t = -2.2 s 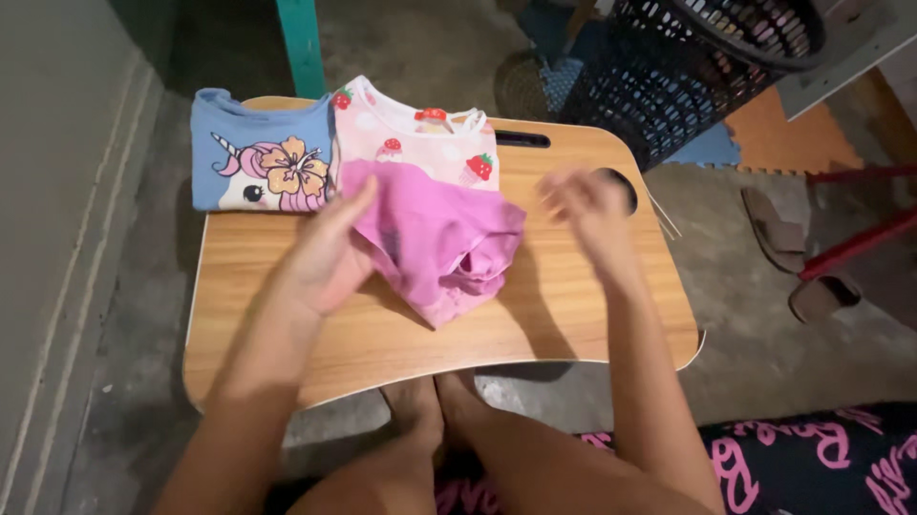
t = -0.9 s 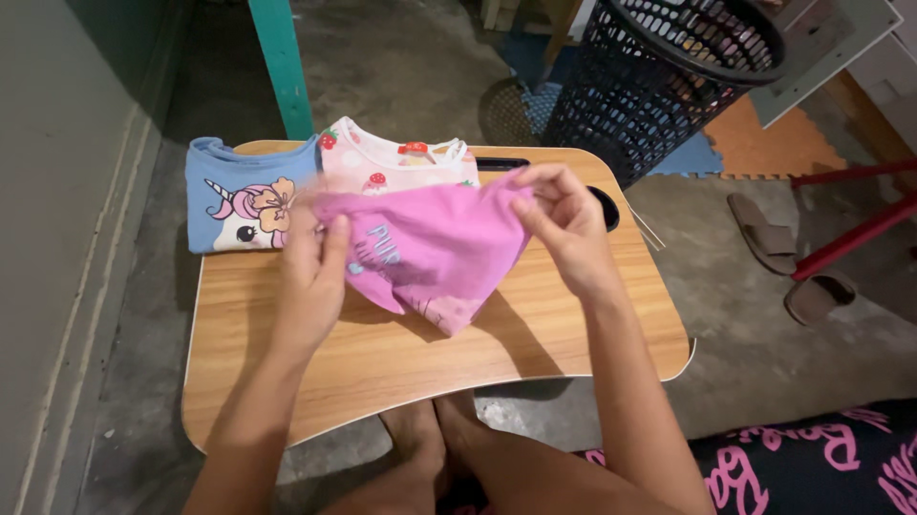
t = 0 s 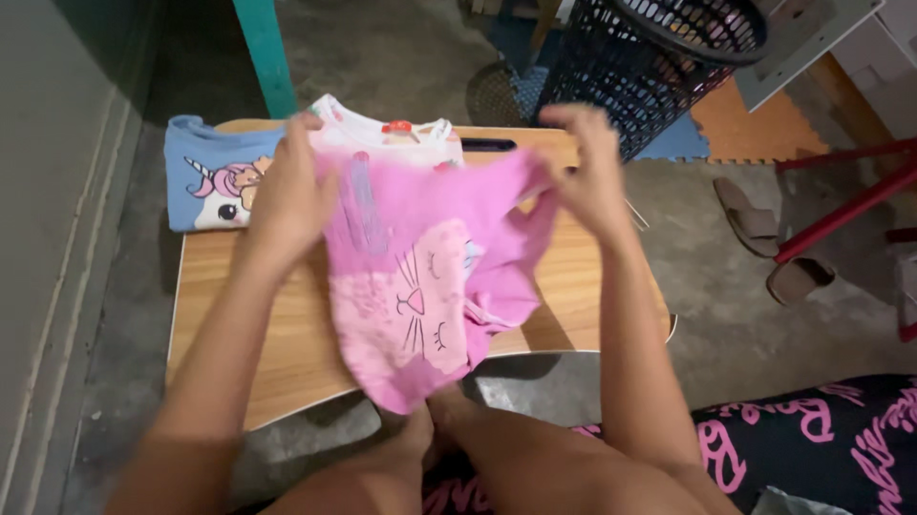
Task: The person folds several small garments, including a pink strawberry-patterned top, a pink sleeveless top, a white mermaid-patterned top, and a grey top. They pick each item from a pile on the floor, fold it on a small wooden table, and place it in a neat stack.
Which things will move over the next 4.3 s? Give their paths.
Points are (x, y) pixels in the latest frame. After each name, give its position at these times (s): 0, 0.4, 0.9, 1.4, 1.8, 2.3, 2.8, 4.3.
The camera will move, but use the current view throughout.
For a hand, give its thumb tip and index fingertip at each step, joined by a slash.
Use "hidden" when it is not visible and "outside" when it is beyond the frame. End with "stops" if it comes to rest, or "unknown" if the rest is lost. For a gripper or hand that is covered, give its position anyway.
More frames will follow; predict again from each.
pink sleeveless top: (423, 272) (422, 275) (417, 266) (417, 263) (413, 259) (412, 252) (417, 263) (481, 232)
left hand: (342, 149)/(318, 129) (404, 335)/(371, 319) (343, 281)/(318, 271) (332, 284)/(340, 272) (326, 254)/(314, 230) (304, 282)/(311, 266) (341, 304)/(336, 283) (347, 188)/(355, 167)
right hand: (544, 155)/(551, 124) (469, 317)/(466, 297) (545, 224)/(542, 216) (540, 237)/(535, 239) (547, 213)/(542, 202) (550, 218)/(538, 211) (504, 253)/(500, 240) (601, 197)/(609, 186)

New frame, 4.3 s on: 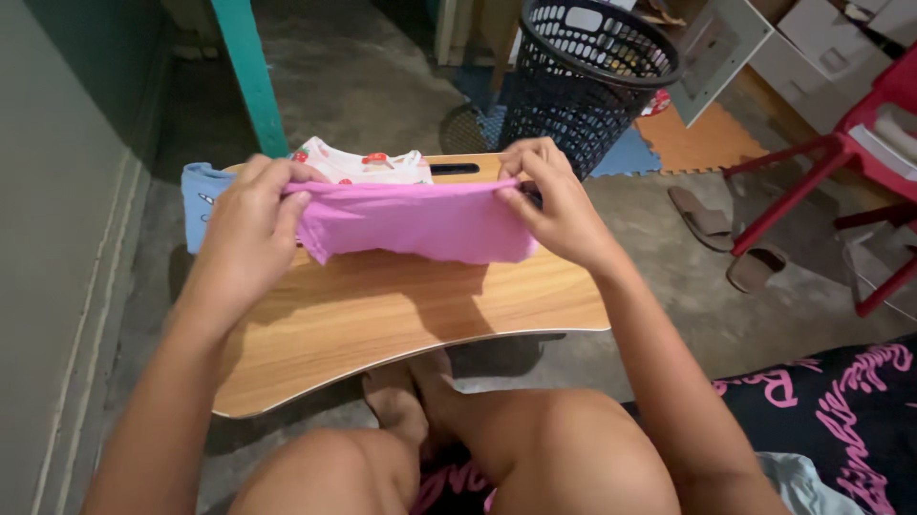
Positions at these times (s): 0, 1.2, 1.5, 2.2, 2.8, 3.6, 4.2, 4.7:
pink sleeveless top: (413, 222) (391, 252) (394, 253) (389, 259) (379, 261) (380, 263) (388, 289) (392, 296)
left hand: (308, 194)/(314, 179) (367, 345)/(353, 286) (368, 349)/(350, 286) (356, 302)/(350, 295) (351, 372)/(367, 325) (320, 295)/(306, 302) (335, 324)/(315, 327) (306, 256)/(296, 234)
right hand: (501, 190)/(506, 182) (507, 278)/(508, 272) (525, 249)/(523, 258) (456, 205)/(460, 190) (507, 312)/(499, 294) (496, 271)/(499, 274) (498, 295)/(512, 295) (424, 235)/(419, 206)

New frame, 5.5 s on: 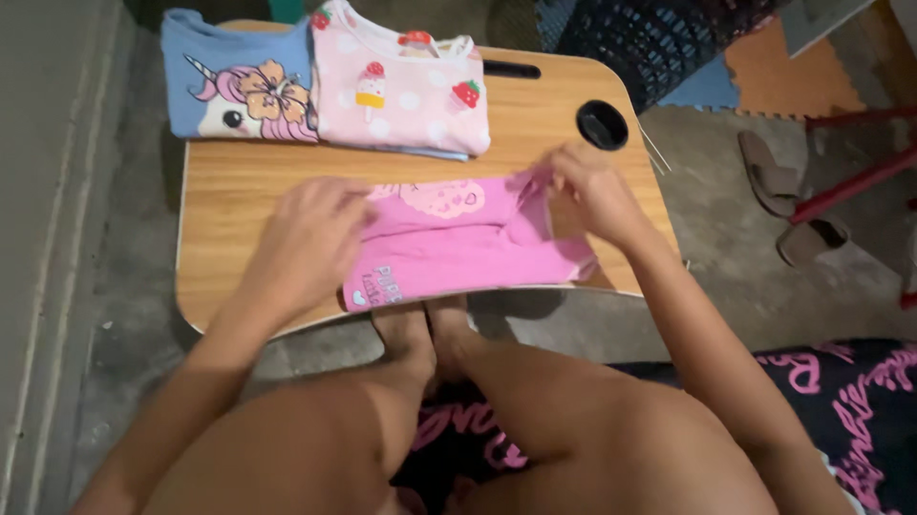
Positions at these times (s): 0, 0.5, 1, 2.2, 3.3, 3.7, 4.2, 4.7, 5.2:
pink sleeveless top: (456, 240) (460, 237) (461, 231) (469, 224) (508, 219) (510, 214) (479, 235) (423, 231) (412, 209)
left hand: (358, 233)/(366, 214) (413, 276)/(414, 212) (415, 272)/(418, 216) (362, 200)/(366, 181) (469, 172)/(463, 168) (480, 185)/(484, 156) (427, 254)/(454, 242) (378, 315)/(429, 282) (362, 186)/(359, 191)
right hand: (551, 189)/(533, 173) (588, 189)/(590, 173) (585, 171)/(582, 169) (444, 286)/(435, 247) (499, 267)/(518, 275) (497, 267)/(528, 279) (535, 237)/(520, 221) (502, 264)/(463, 243) (474, 171)/(458, 180)

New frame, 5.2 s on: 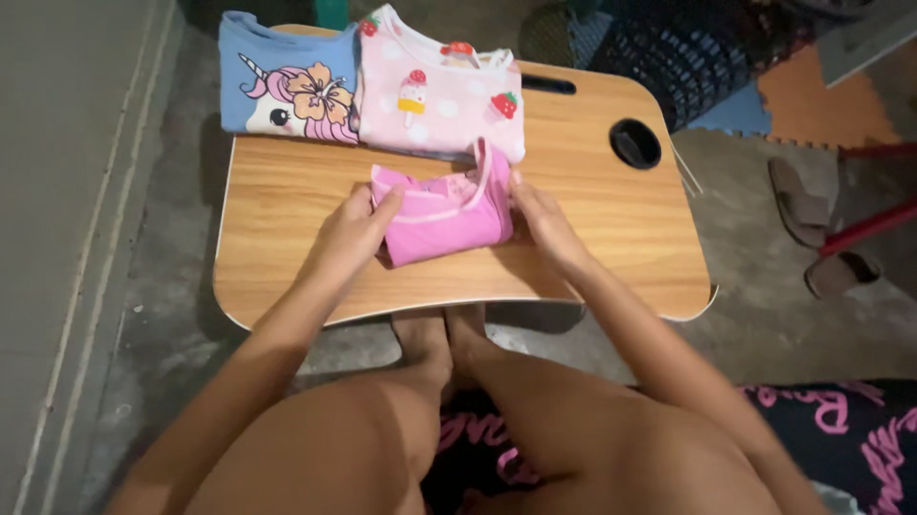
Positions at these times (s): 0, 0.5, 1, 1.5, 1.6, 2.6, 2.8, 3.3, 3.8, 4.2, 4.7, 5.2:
pink sleeveless top: (444, 217) (451, 210) (441, 219) (442, 221) (445, 223) (276, 44) (283, 67) (288, 62) hidden hidden hidden hidden
left hand: (399, 192)/(395, 197) (404, 206)/(391, 206) (396, 193)/(353, 186) (410, 235)/(368, 232) (411, 239)/(374, 239) (230, 47)/(202, 40) (241, 72)/(192, 42) (353, 95)/(332, 43) (733, 267)/(712, 253) outside outside outside
right hand: (507, 185)/(490, 192) (504, 169)/(501, 181) (487, 182)/(509, 192) (514, 234)/(525, 242) (510, 242)/(520, 244) (306, 48)/(335, 24) (324, 73)/(348, 11) (383, 119)/(389, 54) (789, 297)/(800, 276) outside outside outside

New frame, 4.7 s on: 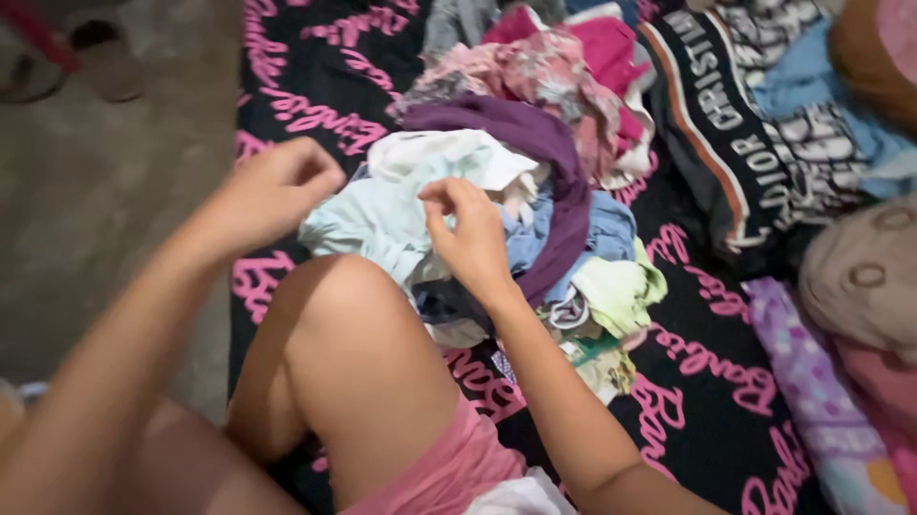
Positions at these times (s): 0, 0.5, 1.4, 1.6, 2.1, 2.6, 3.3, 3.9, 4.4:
dark purple garment: (552, 160) (552, 160) (520, 128) (508, 123) (453, 150) (456, 209) (435, 168) (411, 190) (392, 205)
plain white garment: (458, 154) (412, 130) (426, 144) (418, 143) (408, 185) (414, 199) (484, 150) (469, 178) (442, 167)
light blue garment: (580, 236) (580, 236) (580, 236) (580, 236) (580, 236) (496, 259) (506, 208) (477, 266) (470, 251)
left hand: (335, 185)/(327, 182) (477, 201)/(481, 183) (413, 215)/(420, 191) (417, 212)/(417, 196) (444, 192)/(419, 180) (437, 201)/(443, 165) (463, 155)/(466, 137) (426, 195)/(410, 194) (421, 157)/(393, 167)
right hand: (431, 208)/(428, 199) (442, 228)/(451, 208) (498, 176)/(507, 173) (489, 181)/(495, 173) (459, 178)/(475, 159) (470, 224)/(470, 203) (440, 211)/(444, 175) (466, 240)/(476, 240) (427, 213)/(451, 183)

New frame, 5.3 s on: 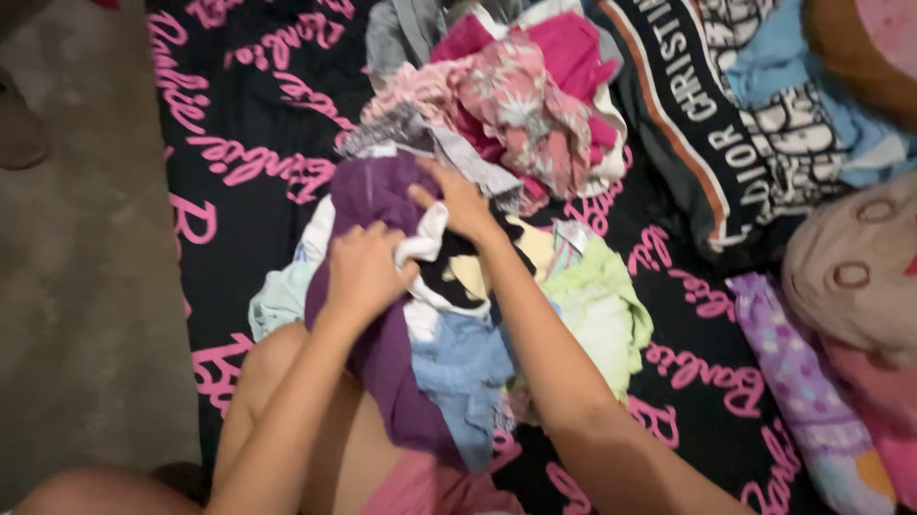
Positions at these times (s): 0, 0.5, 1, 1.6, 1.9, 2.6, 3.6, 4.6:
dark purple garment: (375, 286) (416, 284) (550, 235) (528, 301) (550, 265) (560, 272) (626, 284) (626, 284)
plain white garment: (427, 257) (488, 289) (496, 203) (527, 192) stops
light blue garment: (461, 375) (461, 375) (516, 387) (505, 379) (505, 379) (540, 341) (629, 301) (629, 301)
pale mint garment: (282, 298) (282, 298) (282, 298) (340, 282) (340, 279) (336, 282) (320, 300) (301, 485)
navy garment: hidden hidden hidden (434, 306) (434, 306) (434, 306) (460, 192) (417, 401)
white mermaid-patterned top: (440, 377) (440, 377) (440, 377) (440, 377) (440, 377) (440, 377) (440, 377) outside
left hand: (408, 265)/(397, 248) (413, 314)/(379, 261) (530, 287)/(516, 228) (377, 282)/(366, 253) (382, 249)/(374, 237) (405, 286)/(425, 258) (392, 305)/(386, 267) outside
right hand: (413, 193)/(420, 169) (489, 234)/(497, 218) (618, 185)/(629, 167) (548, 254)/(543, 232) (455, 288)/(459, 262) (495, 272)/(490, 263) (543, 252)/(540, 224) (67, 512)/(58, 461)

